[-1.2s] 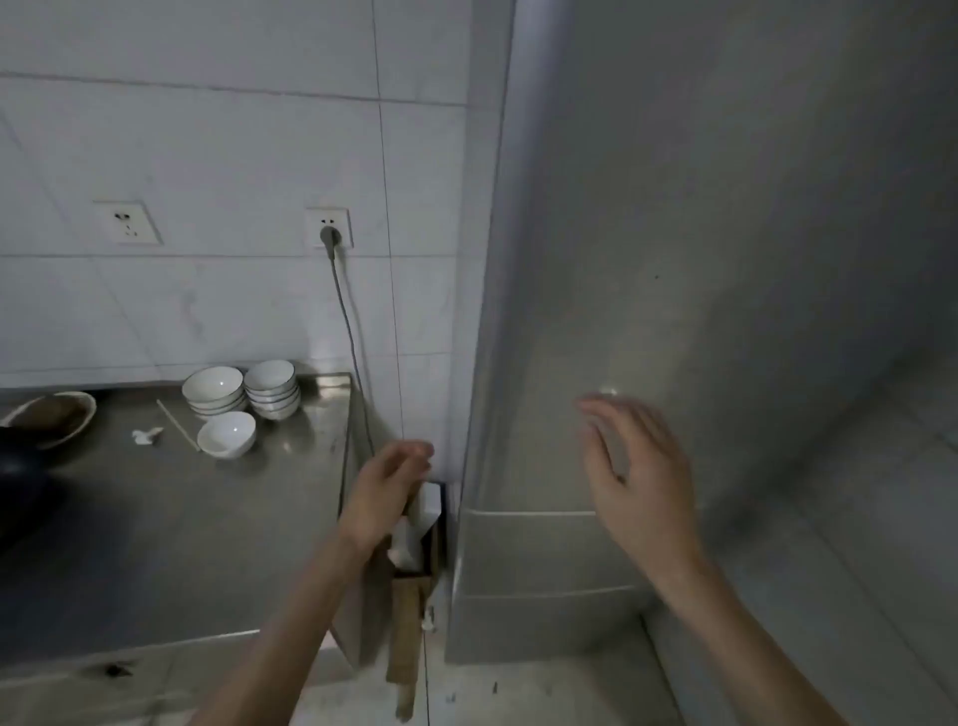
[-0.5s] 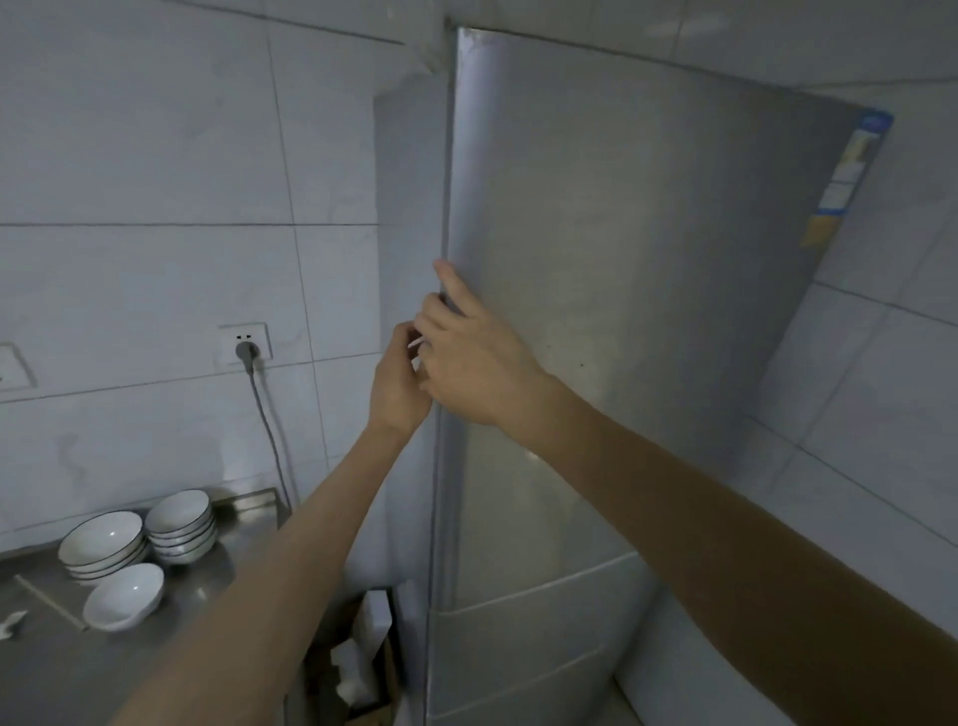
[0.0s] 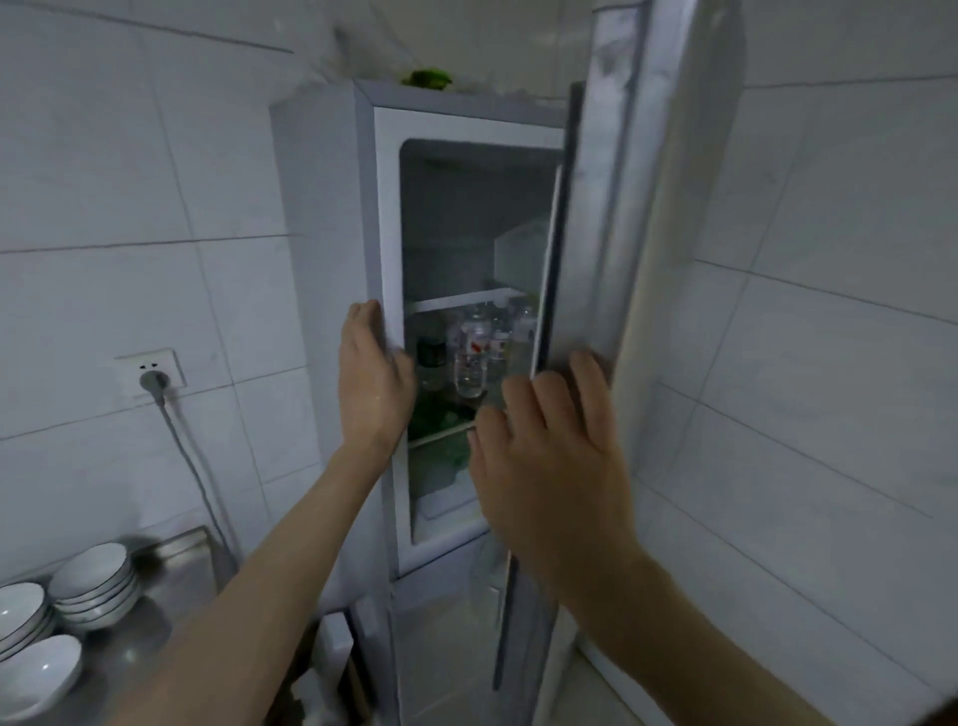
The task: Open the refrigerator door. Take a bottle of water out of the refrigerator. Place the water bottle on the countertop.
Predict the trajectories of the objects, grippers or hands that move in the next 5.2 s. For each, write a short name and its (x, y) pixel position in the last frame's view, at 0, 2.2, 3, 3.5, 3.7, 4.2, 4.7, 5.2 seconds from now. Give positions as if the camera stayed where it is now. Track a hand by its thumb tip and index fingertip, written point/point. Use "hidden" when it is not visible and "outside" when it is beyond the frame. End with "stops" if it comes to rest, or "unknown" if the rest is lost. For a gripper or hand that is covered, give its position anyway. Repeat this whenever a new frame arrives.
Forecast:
silver upper refrigerator door: (614, 322) (853, 361) (829, 358) (760, 458) (760, 458) hidden hidden hidden
clear water bottle with white cap: (470, 361) (530, 353) (541, 356) (547, 454) (439, 636) outside hidden hidden
left hand: (394, 348)/(363, 305) (519, 352)/(485, 341) (530, 351)/(480, 338) (530, 436)/(488, 408) (456, 583)/(398, 551) outside unknown
right hand: (491, 425)/(515, 439) (797, 417)/(788, 420) (777, 413)/(786, 419) (580, 614)/(582, 622) outside outside outside unknown

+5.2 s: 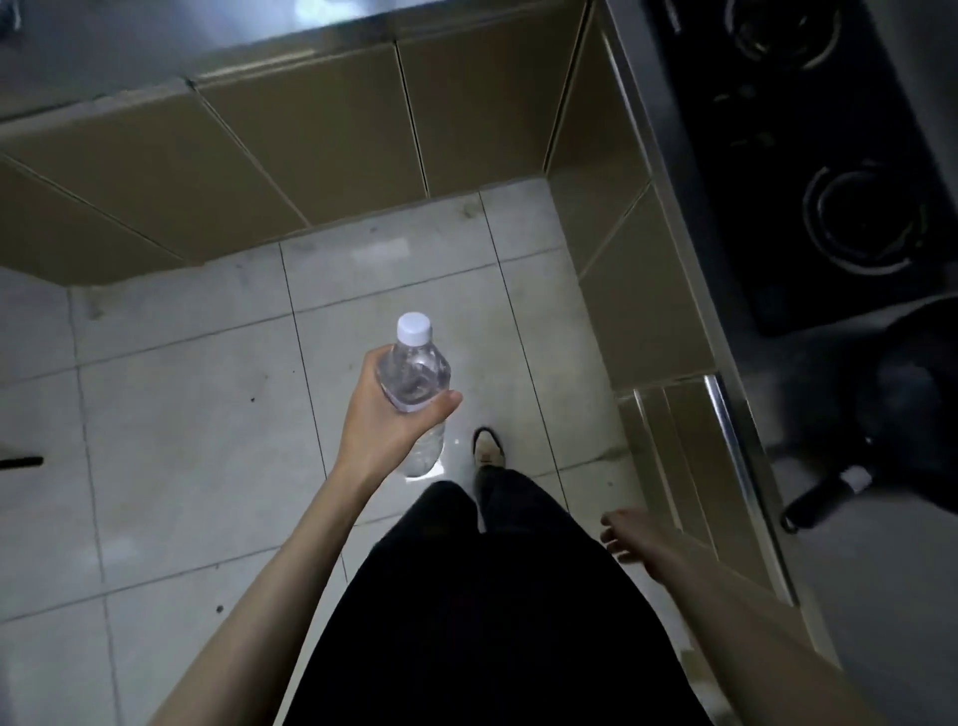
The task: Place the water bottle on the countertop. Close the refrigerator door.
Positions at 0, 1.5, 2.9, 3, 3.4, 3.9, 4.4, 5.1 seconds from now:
clear water bottle with white cap: (415, 392) outside hidden hidden hidden hidden hidden hidden
left hand: (457, 406)/(418, 363) outside (624, 42)/(616, 36) (635, 69)/(625, 66) (608, 231)/(604, 226) (645, 485)/(643, 485) outside outside
right hand: (614, 534)/(608, 541) outside (501, 167)/(492, 166) (483, 188)/(475, 186) (455, 373)/(451, 365) (471, 631)/(468, 612) outside outside

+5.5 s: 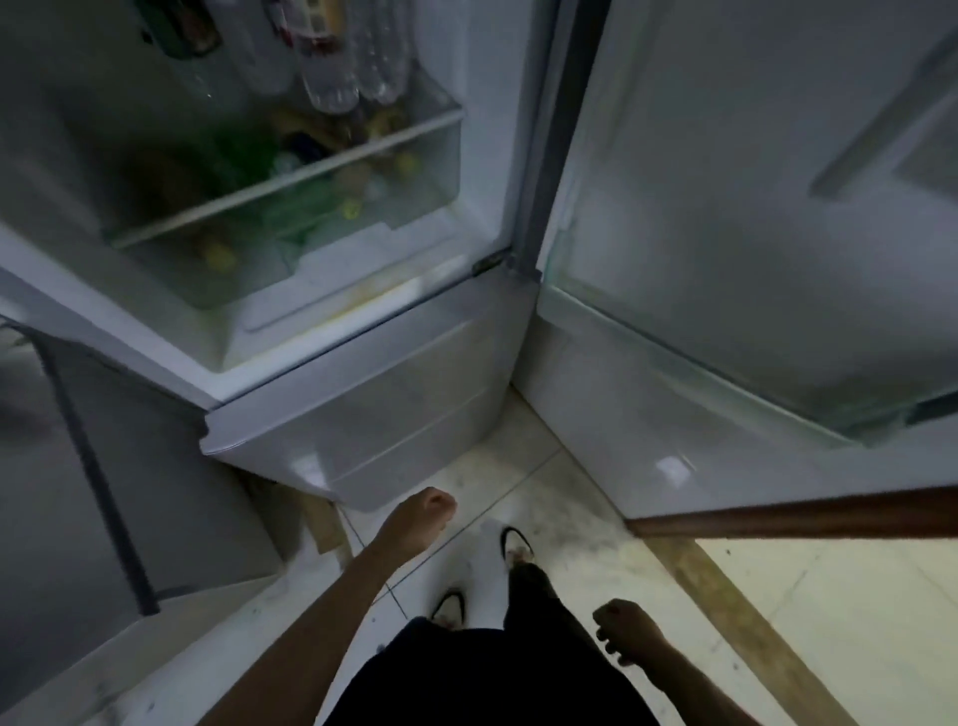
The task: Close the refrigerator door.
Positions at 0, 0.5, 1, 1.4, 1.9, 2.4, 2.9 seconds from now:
silver upper refrigerator door: (763, 210) (831, 164) (888, 159) (938, 176) (458, 83) outside outside
left hand: (449, 513)/(449, 525) (782, 419)/(780, 379) (750, 454)/(726, 451) (791, 577)/(781, 538) unknown
right hand: (608, 632)/(607, 643) (690, 457)/(675, 464) outside outside (247, 657)/outside outside outside

